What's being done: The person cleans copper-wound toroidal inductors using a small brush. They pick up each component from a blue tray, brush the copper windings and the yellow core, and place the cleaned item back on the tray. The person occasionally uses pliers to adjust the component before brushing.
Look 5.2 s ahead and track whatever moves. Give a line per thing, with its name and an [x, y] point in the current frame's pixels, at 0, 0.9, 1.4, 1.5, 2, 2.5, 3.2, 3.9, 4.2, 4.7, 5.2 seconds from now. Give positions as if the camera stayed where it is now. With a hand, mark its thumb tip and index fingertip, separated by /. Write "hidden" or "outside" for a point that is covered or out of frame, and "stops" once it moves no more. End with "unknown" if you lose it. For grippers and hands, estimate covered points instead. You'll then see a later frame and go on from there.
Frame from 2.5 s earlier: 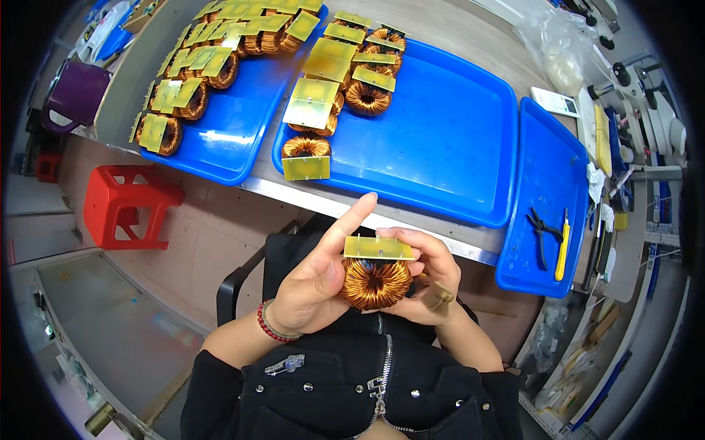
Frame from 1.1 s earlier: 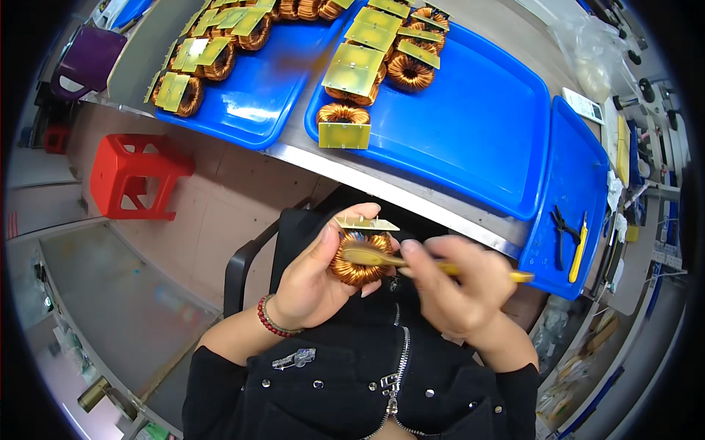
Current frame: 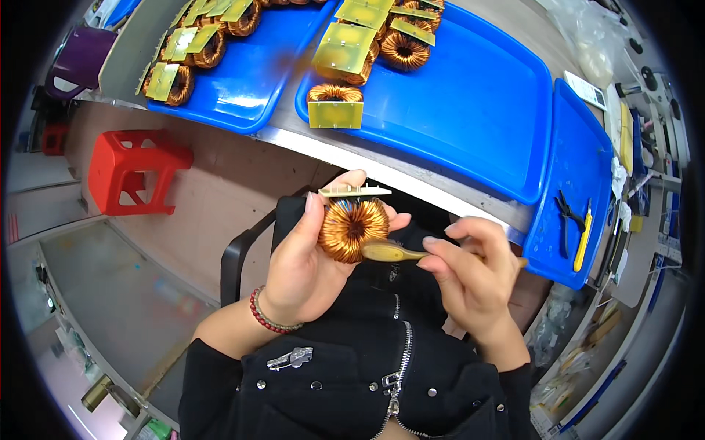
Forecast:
copper toroidal inductor with yellow base: [354, 225] [358, 212] [353, 207] [355, 207] [356, 209] [355, 212] [351, 210] [346, 209] [341, 209] [340, 211] [361, 223]
small yellow-handled brush: [438, 257] [449, 256] [455, 249] [449, 248] [447, 244] [457, 247] [460, 250] [450, 223] [418, 277] [467, 192] [433, 237]
left hand: [304, 189]/[366, 173] [303, 177]/[362, 158] [302, 177]/[366, 157] [302, 176]/[367, 156] [301, 179]/[362, 156] [299, 181]/[361, 156] unknown
right hand: [418, 267]/[435, 243] [377, 251]/[413, 251] [373, 250]/[417, 249] [370, 246]/[417, 248] [363, 251]/[415, 245] [365, 253]/[418, 244] [367, 255]/[420, 245] [414, 276]/[433, 208] [401, 285]/[413, 280] [449, 189]/[461, 190] [421, 232]/[418, 231]

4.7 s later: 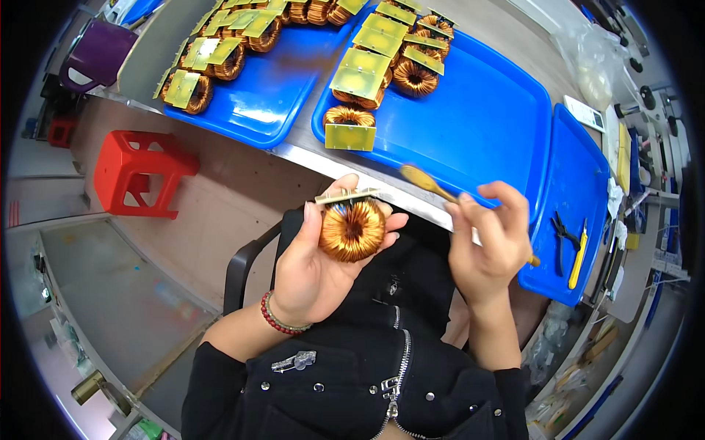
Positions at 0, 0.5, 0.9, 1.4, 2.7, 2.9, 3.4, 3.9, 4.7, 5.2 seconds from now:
copper toroidal inductor with yellow base: [351, 227] [371, 238] [363, 227] [375, 238] [386, 234] [385, 234] [382, 231] stops
small yellow-handled brush: [468, 212] [435, 253] [491, 232] [457, 242] [459, 267] [513, 230] [463, 256] [495, 243] [454, 270] [481, 237]
left hand: [305, 199]/[356, 176] [318, 211]/[385, 178] [344, 209]/[377, 172] [350, 229]/[379, 178] [352, 189]/[415, 184] [349, 192]/[415, 184] [345, 196]/[399, 176] [345, 199]/[396, 178] [343, 202]/[395, 174] [340, 193]/[398, 174]
right hand: [451, 209]/[463, 210] [425, 248]/[422, 247] [478, 235]/[494, 219] [449, 239]/[459, 230] [451, 265]/[457, 260] [501, 232]/[518, 224] [456, 255]/[465, 247] [487, 247]/[506, 234] [439, 284]/[448, 268] [473, 239]/[489, 228]

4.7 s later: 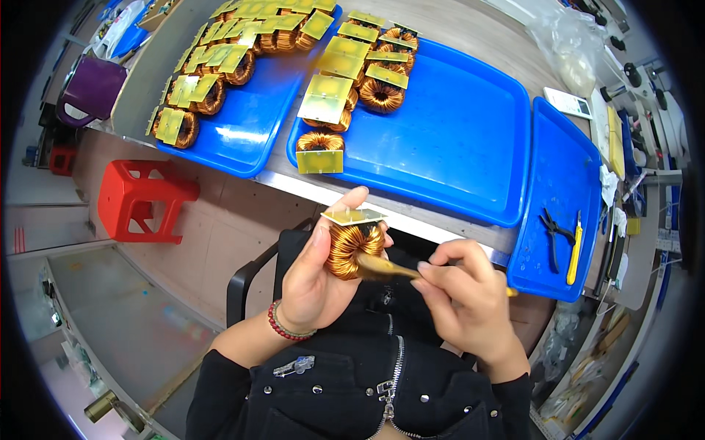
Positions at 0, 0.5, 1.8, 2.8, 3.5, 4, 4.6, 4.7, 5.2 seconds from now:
copper toroidal inductor with yellow base: [355, 245] [354, 244] [223, 126] [231, 134] stops
small yellow-handled brush: [433, 278] [458, 244] [474, 169] stops
left hand: [312, 225]/[362, 193] [310, 216]/[366, 192] [239, 126]/[233, 93] [360, 329]/[358, 307] [294, 272]/[295, 286] [262, 305]/[262, 299] [268, 270]/[267, 263] stops
right hand: [415, 293]/[421, 278] [446, 247]/[458, 236] [438, 327]/[442, 321] [385, 330]/[385, 313] [437, 318]/[438, 310] [461, 319]/[458, 323] [466, 360]/[469, 362] [450, 361]/[457, 358] [440, 368]/[444, 361]

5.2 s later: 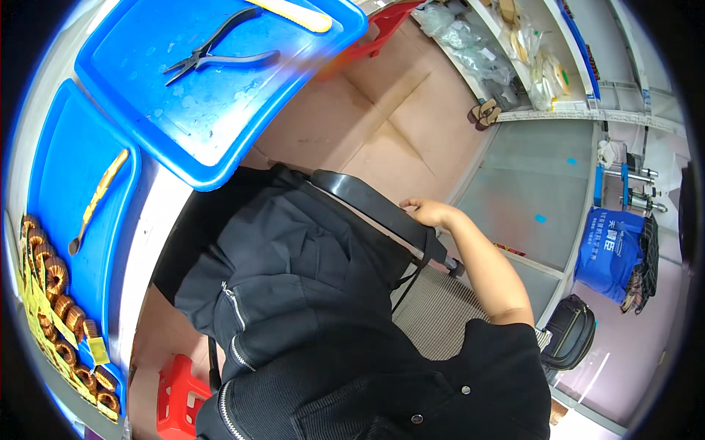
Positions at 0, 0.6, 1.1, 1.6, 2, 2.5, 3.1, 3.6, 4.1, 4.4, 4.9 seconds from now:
copper toroidal inductor with yellow base: [95, 343] [95, 343] [95, 343] [95, 343] [95, 343] [95, 343] [99, 345] [127, 388] [148, 398] [152, 403] [151, 403]
small yellow-handled brush: [97, 198] [97, 198] [97, 198] [97, 198] [97, 198] [97, 198] [113, 188] [127, 252] [171, 347] [209, 386] [183, 333]
left hand: [239, 341]/[231, 337] [235, 342]/[223, 337] [227, 341]/[212, 334] [233, 339]/[215, 332] [258, 346]/[239, 346] [189, 368]/[173, 368] [122, 338]/[99, 340] [149, 361]/[120, 379] [148, 395]/[125, 370] [186, 408]/[123, 362] [145, 404]/[119, 349]
right hand: [401, 219]/[400, 204] [405, 220]/[403, 202] [455, 204]/[457, 192] [409, 198]/[407, 184] [398, 220]/[387, 212] [237, 195]/[229, 191] [109, 202]/[98, 195] [152, 346]/[142, 329] [201, 373]/[122, 353] [193, 370]/[159, 393] [186, 343]/[179, 342]

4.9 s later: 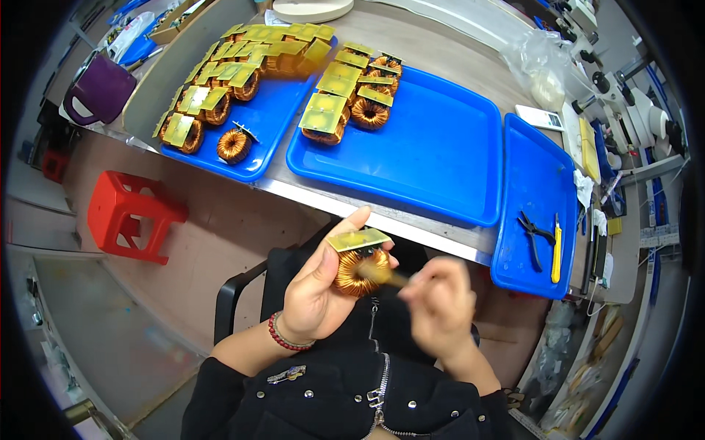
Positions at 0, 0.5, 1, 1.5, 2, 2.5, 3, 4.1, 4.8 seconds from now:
copper toroidal inductor with yellow base: [361, 263] [352, 261] [350, 269] [357, 275] [283, 271] [277, 261] [210, 159] [328, 280] [325, 269]
small yellow-handled brush: [412, 285] [432, 291] [453, 281] [412, 286] [369, 269] [369, 269] [374, 281] [380, 281] [373, 271]
left hand: [323, 242]/[362, 209] [311, 237]/[356, 206] [309, 240]/[359, 212] [327, 253]/[366, 224] [258, 251]/[296, 218] [258, 242]/[284, 225] [181, 148]/[210, 120] [308, 262]/[331, 247] [299, 248]/[326, 233]
right hand: [404, 289]/[416, 286] [428, 285]/[438, 277] [415, 282]/[417, 254] [391, 283]/[388, 272] [351, 279]/[352, 271] [363, 281]/[359, 268] [375, 285]/[368, 279] [376, 284]/[380, 281] [360, 271]/[365, 267]

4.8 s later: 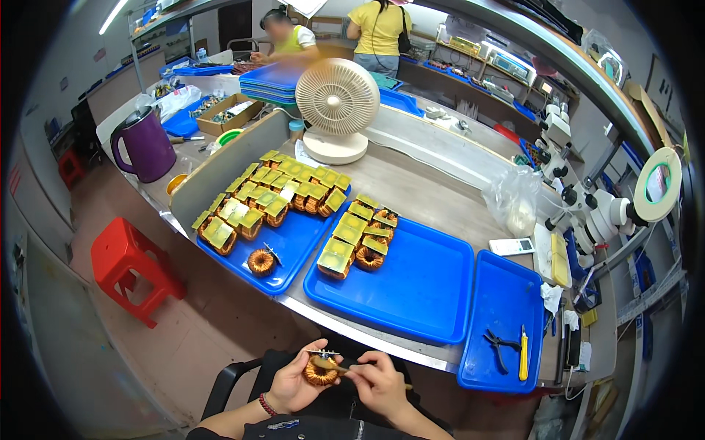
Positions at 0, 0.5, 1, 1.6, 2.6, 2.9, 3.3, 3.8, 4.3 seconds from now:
copper toroidal inductor with yellow base: [322, 368] [318, 354] [325, 341] [206, 161] [229, 113] [219, 170] [324, 363] [333, 363] [336, 346]
small yellow-handled brush: [359, 374] [377, 368] [420, 347] [413, 346] [383, 365] [382, 364] [392, 359] [406, 351] [378, 361]
left hand: [302, 350]/[325, 343] [299, 340]/[317, 327] [303, 321]/[325, 306] [165, 145]/[187, 114] [209, 92]/[240, 93] [199, 143]/[231, 136] [312, 355]/[331, 336] [310, 348]/[339, 329] [309, 332]/[335, 303]
right hand: [349, 373]/[353, 370] [372, 369]/[374, 370] [416, 351]/[419, 348] [415, 355]/[417, 354] [387, 374]/[389, 369] [385, 372]/[386, 366] [369, 379]/[374, 377] [403, 354]/[406, 355] [380, 362]/[380, 360]

